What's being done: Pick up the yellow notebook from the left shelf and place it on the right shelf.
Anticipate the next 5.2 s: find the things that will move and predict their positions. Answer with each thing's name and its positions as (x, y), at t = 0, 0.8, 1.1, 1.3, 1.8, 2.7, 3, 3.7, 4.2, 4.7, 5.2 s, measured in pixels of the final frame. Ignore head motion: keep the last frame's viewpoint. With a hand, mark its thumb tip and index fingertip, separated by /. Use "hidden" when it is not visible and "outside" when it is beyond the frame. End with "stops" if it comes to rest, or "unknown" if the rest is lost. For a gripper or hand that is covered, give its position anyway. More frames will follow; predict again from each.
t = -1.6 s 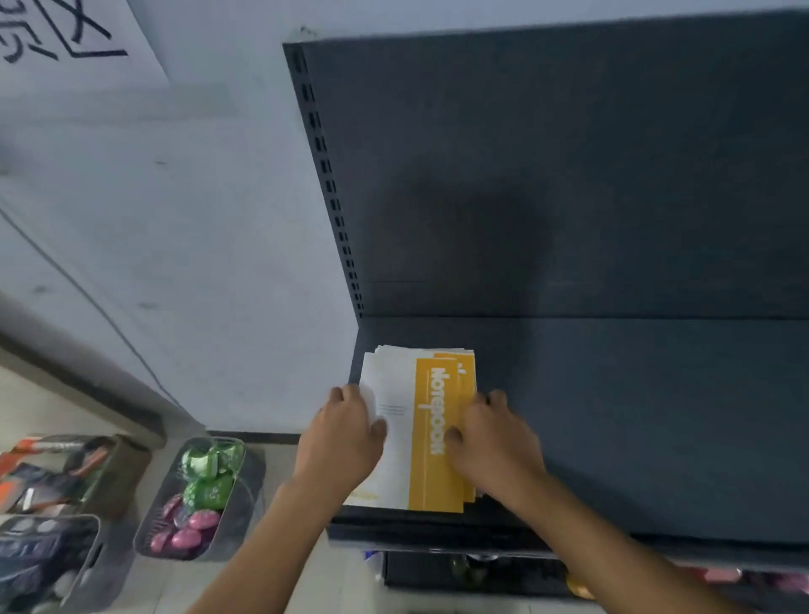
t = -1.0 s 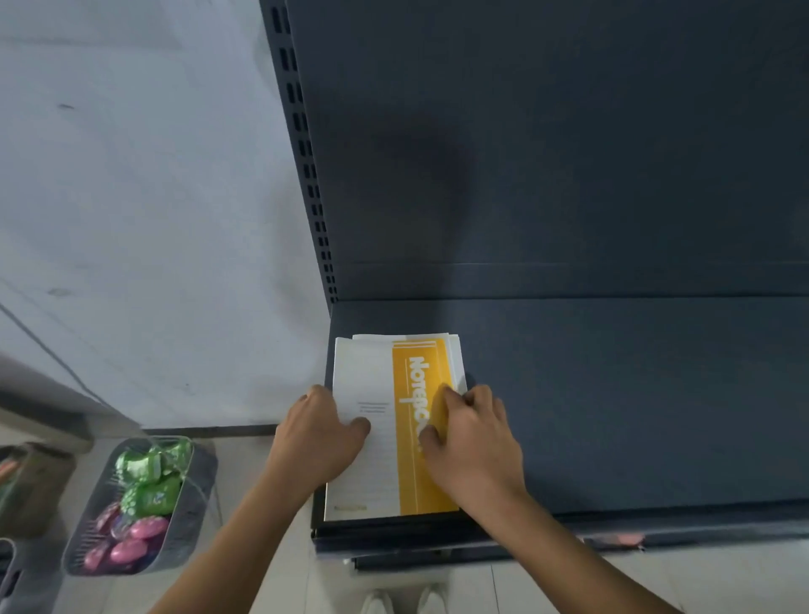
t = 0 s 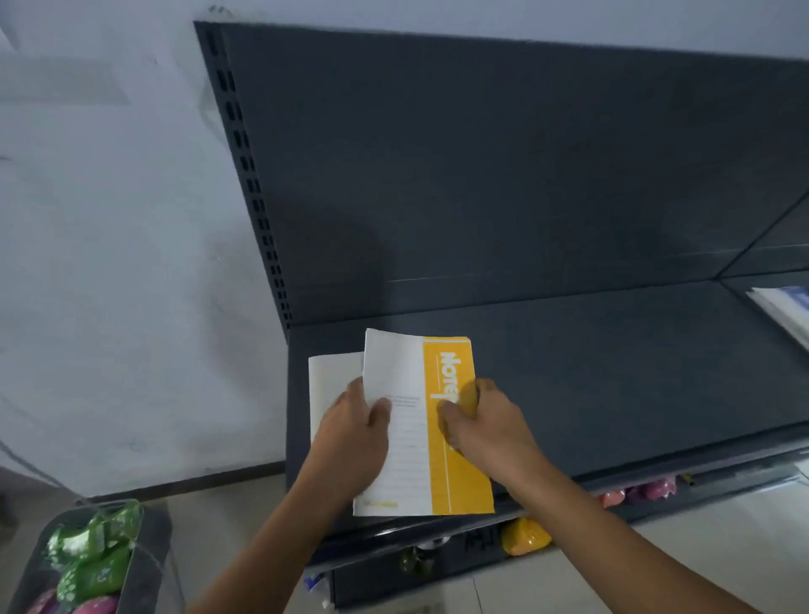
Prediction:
yellow and white notebook: (421, 424) outside outside outside outside outside outside outside outside outside outside
left hand: (382, 392)/(378, 388) outside outside outside outside outside outside outside outside outside outside
right hand: (444, 398)/(458, 398) outside outside outside outside outside outside outside outside outside outside

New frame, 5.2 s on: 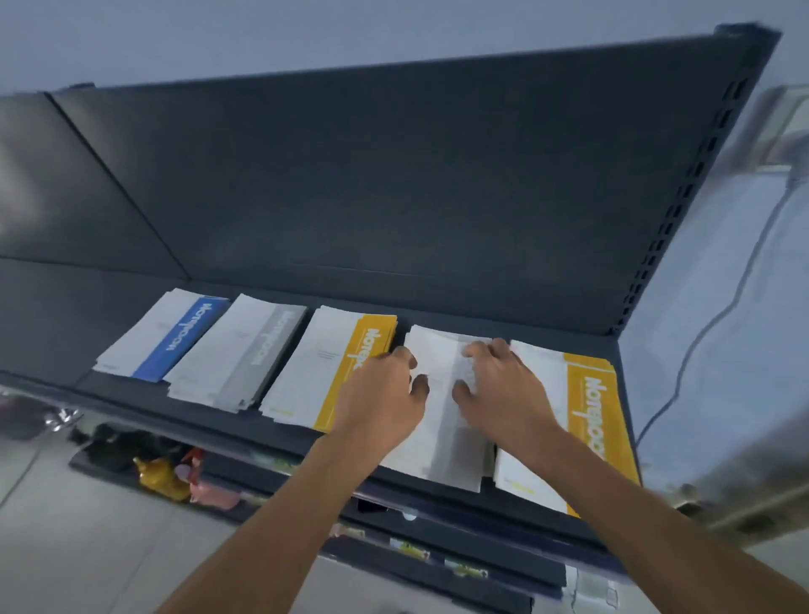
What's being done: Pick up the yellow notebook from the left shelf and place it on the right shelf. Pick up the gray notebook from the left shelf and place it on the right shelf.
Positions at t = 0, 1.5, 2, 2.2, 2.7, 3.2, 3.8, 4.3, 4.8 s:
left hand: (424, 369)/(414, 357) outside outside outside outside outside outside outside outside
right hand: (459, 374)/(466, 346) outside outside outside outside outside outside outside outside

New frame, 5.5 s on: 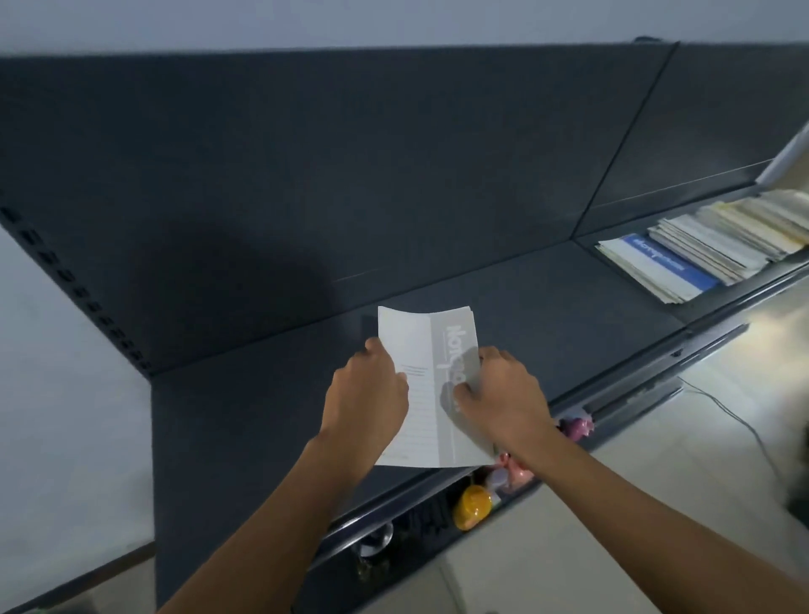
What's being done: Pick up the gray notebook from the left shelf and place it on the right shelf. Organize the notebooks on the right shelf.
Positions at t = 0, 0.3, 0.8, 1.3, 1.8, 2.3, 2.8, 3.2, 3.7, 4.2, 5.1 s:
gray and white notebook: (431, 387) (556, 367) (749, 367) outside outside outside (783, 247) (741, 238) stops
left hand: (398, 364)/(380, 359) (536, 341)/(515, 331) (736, 338)/(711, 323) (804, 298)/(777, 290) outside/(796, 252) outside (763, 234)/(749, 232) (722, 230)/(705, 229) (725, 228)/(705, 232) (687, 243)/(666, 245) (657, 254)/(648, 255)
right hand: (464, 378)/(473, 364) (595, 360)/(601, 349) (789, 368)/(796, 361) outside outside outside (798, 237)/(783, 229) (743, 226)/(740, 222) (725, 235)/(724, 228) (721, 233)/(703, 227) (675, 249)/(667, 248)

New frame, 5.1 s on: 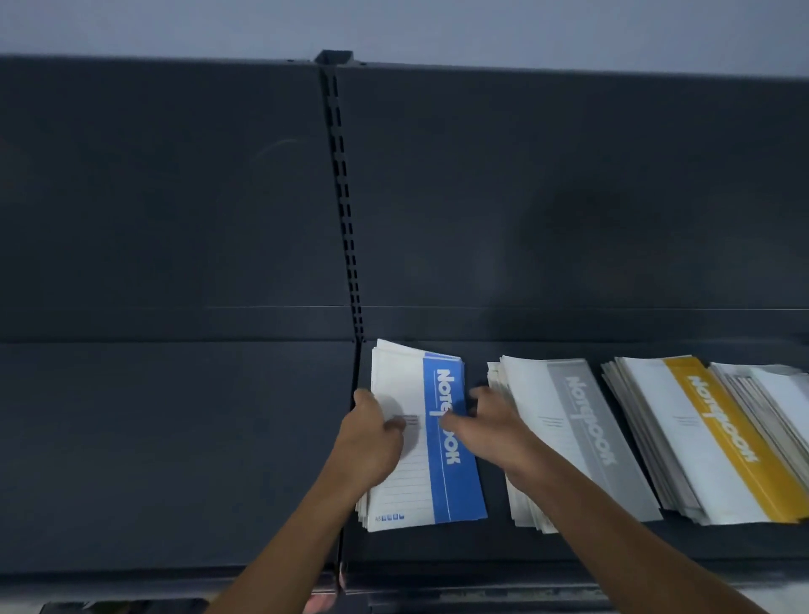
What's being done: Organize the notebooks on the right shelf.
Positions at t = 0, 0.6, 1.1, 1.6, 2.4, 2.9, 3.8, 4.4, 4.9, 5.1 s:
gray and white notebook: (575, 437) (575, 437) (575, 437) (575, 437) (575, 437) (585, 443) (656, 445) (624, 431) (579, 443) (575, 444)
stack of blue and white notebooks: (421, 434) (425, 400) (418, 417) (415, 442) (401, 441) stops
stack of gray and white notebooks: (571, 441) (571, 441) (571, 441) (571, 441) (571, 441) (578, 445) (649, 433) (620, 427) (578, 444) (574, 445)
left hand: (397, 411)/(383, 407) (406, 409)/(383, 368) (379, 415)/(358, 394) (388, 432)/(365, 423) (525, 403)/(491, 396) (574, 415)/(520, 411) (610, 435)/(572, 353) (573, 407)/(540, 377) (535, 404)/(496, 399) (534, 405)/(492, 402)
right hand: (442, 414)/(452, 406) (454, 401)/(469, 379) (453, 406)/(459, 398) (435, 425)/(451, 426) (581, 412)/(597, 393) (583, 422)/(600, 415) (643, 425)/(684, 382) (620, 414)/(643, 380) (579, 418)/(598, 421) (574, 417)/(597, 427)

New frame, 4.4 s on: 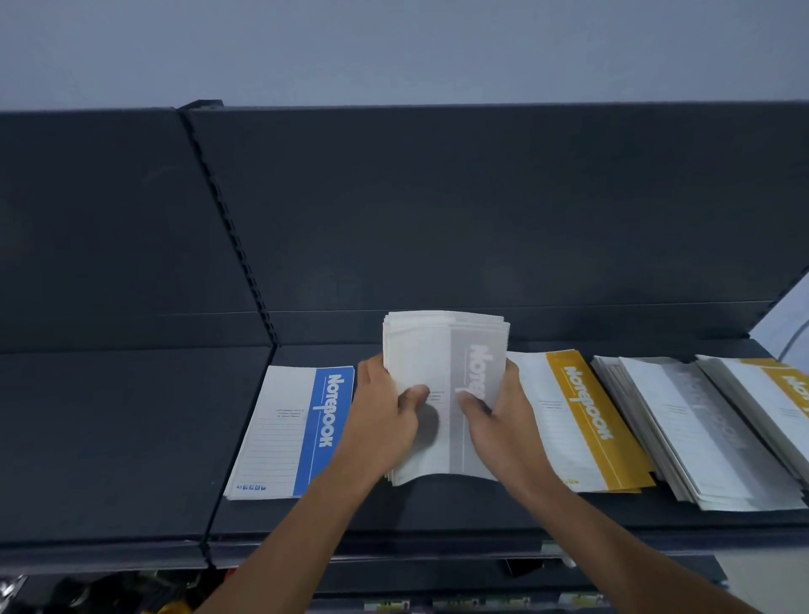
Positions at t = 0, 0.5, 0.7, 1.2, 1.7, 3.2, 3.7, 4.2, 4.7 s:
gray and white notebook: (445, 399) (434, 422) (431, 424) stops
stack of gray and white notebooks: (445, 396) (434, 423) (432, 425) stops
stack of yellow and white notebooks: (576, 420) (576, 420) (576, 420) (576, 420) (559, 418) (595, 389) (576, 399) (558, 425) (561, 427)
left hand: (420, 385)/(398, 362) (410, 391)/(380, 390) (410, 393)/(378, 393) (447, 365)/(415, 339) (549, 400)/(507, 383) (593, 404)/(548, 343) (563, 383)/(528, 367) (545, 402)/(509, 393) (554, 393)/(519, 356)
right hand: (461, 390)/(480, 359) (447, 403)/(462, 404) (445, 402)/(460, 409) (501, 380)/(513, 365) (574, 396)/(589, 387) (609, 405)/(637, 370) (603, 397)/(613, 373) (574, 414)/(585, 416) (583, 404)/(595, 393)

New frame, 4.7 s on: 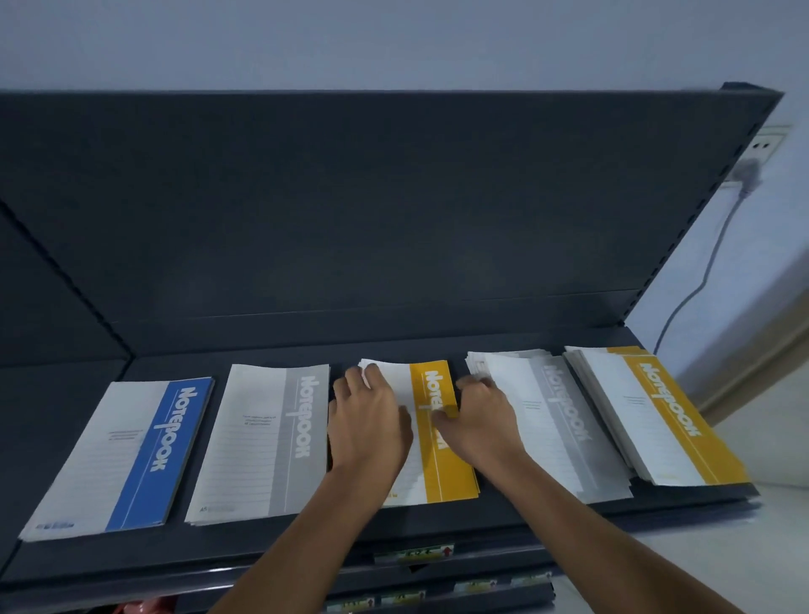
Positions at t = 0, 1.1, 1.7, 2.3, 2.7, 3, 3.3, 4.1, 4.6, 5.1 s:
yellow and white notebook: (657, 415) (657, 415) (657, 415) (657, 415) (657, 415) (657, 415) (657, 415) (657, 415) (652, 420) (670, 435)
stack of gray and white notebooks: (556, 424) (540, 425) (567, 383) (557, 389) (547, 392) (537, 421) (536, 422) (525, 423) stops
stack of yellow and white notebooks: (654, 417) (654, 417) (654, 417) (654, 417) (654, 417) (654, 417) (654, 417) (654, 417) (647, 419) (663, 433)
left hand: (404, 398)/(372, 361) (527, 393)/(497, 387) (552, 386)/(534, 341) (553, 393)/(525, 358) (528, 376)/(493, 347) (512, 403)/(484, 381) (508, 406)/(486, 387) (644, 398)/(606, 374) (648, 388)/(600, 372) (655, 400)/(608, 399)
right hand: (435, 408)/(451, 395) (562, 410)/(566, 386) (590, 387)/(618, 355) (581, 401)/(598, 370) (573, 384)/(588, 361) (556, 402)/(570, 392) (554, 403)/(563, 393) (672, 393)/(684, 382) (683, 395)/(683, 395) (713, 416)/(693, 414)

